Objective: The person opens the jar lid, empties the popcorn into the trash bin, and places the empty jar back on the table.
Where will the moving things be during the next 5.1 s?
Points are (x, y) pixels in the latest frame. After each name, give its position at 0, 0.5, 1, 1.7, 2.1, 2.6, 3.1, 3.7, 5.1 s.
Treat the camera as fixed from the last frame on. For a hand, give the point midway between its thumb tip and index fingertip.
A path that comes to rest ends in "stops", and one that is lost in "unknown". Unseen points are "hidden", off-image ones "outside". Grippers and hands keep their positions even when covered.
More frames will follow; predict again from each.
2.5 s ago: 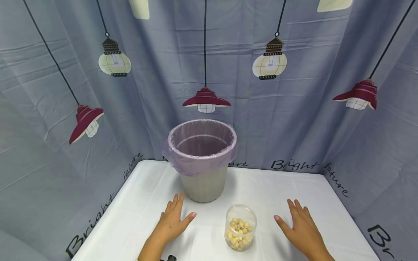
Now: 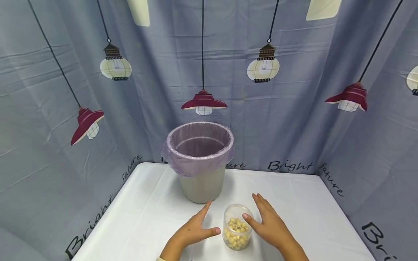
clear plastic popcorn jar: (238, 230) (238, 230) (238, 230) (238, 230) (238, 230) (234, 229) (233, 227) (233, 226) (232, 222)
left hand: (220, 213) (223, 215) (227, 217) (230, 218) (232, 221) (236, 221) (240, 221) stops
right hand: (253, 203) (250, 204) (245, 204) (238, 205) (235, 207) (233, 210) (231, 213) (230, 213) (232, 210)

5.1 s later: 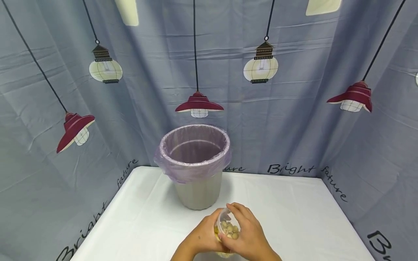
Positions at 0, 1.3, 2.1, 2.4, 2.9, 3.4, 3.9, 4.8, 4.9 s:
right hand: (228, 220) (231, 210) (228, 225) (229, 212) (226, 219) (229, 226) (231, 213) (228, 230) (228, 229)

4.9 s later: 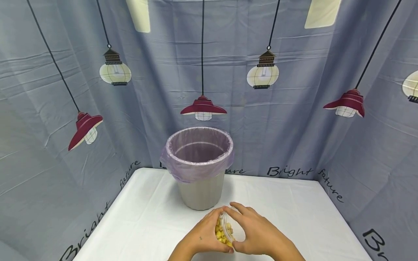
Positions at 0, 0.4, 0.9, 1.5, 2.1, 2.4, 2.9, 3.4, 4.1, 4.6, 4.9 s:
clear round jar lid: (236, 226) (239, 227) (245, 220) (254, 218) (262, 220) (264, 222) (268, 225) (272, 228) (276, 232) (277, 235) (277, 237)
right hand: (234, 225) (238, 221) (244, 217) (251, 217) (260, 217) unknown

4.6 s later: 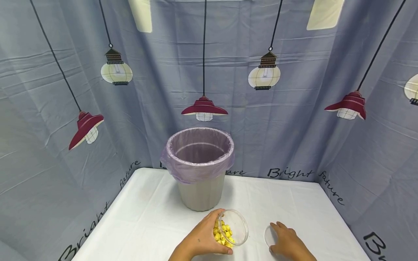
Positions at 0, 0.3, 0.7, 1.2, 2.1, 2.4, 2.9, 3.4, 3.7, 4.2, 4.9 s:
right hand: (275, 239) (275, 239) (276, 239) (275, 240) (275, 222) (276, 214) (275, 202) (273, 190) (272, 184) (269, 178) (263, 172)

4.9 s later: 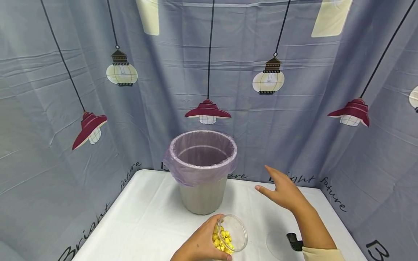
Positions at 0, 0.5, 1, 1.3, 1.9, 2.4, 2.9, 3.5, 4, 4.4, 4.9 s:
clear plastic popcorn jar: (230, 235) (229, 235) (225, 234) (224, 234) (222, 232) (222, 232) (221, 232) (222, 233) (221, 233) (219, 232) (217, 231)
left hand: (234, 235) (233, 234) (229, 232) (227, 232) (226, 232) (226, 231) (225, 231) (227, 232) (225, 232) (223, 231) (221, 231)
right hand: (266, 177) (262, 172) (255, 167) (252, 164) (245, 155) (238, 151) stops

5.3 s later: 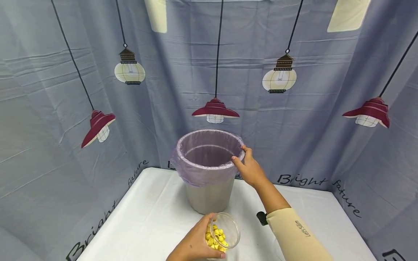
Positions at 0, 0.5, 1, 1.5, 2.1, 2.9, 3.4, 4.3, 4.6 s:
clear plastic popcorn jar: (222, 233) (222, 233) (218, 228) (200, 213) (189, 208) (179, 194) (171, 184) (165, 168) (164, 161)
left hand: (227, 233) (227, 234) (222, 227) (204, 214) (194, 209) (183, 194) (175, 184) (169, 167) (167, 159)

